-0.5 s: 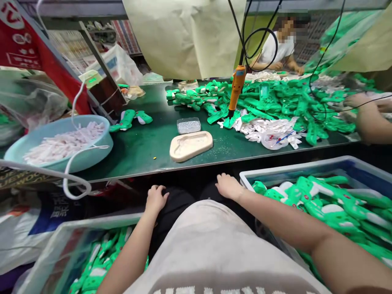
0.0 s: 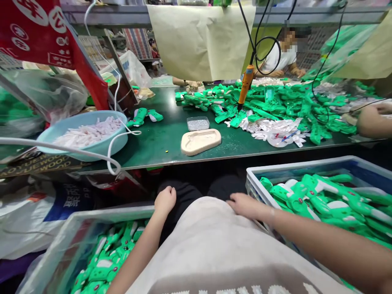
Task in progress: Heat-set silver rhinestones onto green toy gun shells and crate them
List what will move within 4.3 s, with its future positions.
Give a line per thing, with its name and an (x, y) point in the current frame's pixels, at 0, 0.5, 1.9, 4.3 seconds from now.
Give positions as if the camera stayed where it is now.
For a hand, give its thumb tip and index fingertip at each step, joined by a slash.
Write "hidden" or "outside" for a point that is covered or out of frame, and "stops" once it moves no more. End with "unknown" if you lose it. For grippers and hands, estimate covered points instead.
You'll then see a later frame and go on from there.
bunch of green toy gun shells: (144, 116) (144, 116) (144, 116) (174, 98)
left hand: (172, 187)/(174, 196) (187, 196)/(191, 195) (153, 169)/(156, 169) (177, 102)/(178, 100)
right hand: (227, 194)/(230, 201) (217, 193)/(221, 199) unknown

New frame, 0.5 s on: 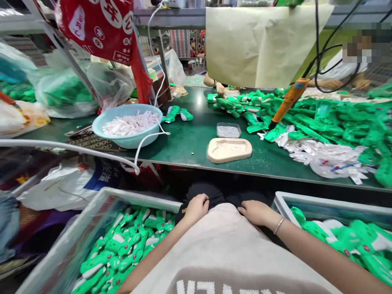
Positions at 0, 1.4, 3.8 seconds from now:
bunch of green toy gun shells: (176, 114) (176, 114) (208, 97)
left hand: (206, 200)/(209, 200) (179, 165)/(181, 166) (211, 102)/(212, 99)

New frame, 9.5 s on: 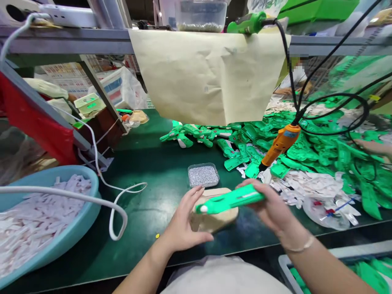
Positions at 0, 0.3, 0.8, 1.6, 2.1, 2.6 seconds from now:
green and white toy gun shell: (232, 200) (211, 209) (205, 212) (210, 216) stops
left hand: (209, 225)/(203, 193) (200, 214)/(193, 192) (196, 226)/(200, 206) (200, 183)/(203, 182) (194, 189)/(199, 188) (205, 201)/(208, 203)
right hand: (251, 186)/(245, 190) (221, 189)/(221, 193) (217, 192)/(214, 196) (208, 178)/(208, 181) (224, 195)/(226, 198) (226, 198)/(223, 202)

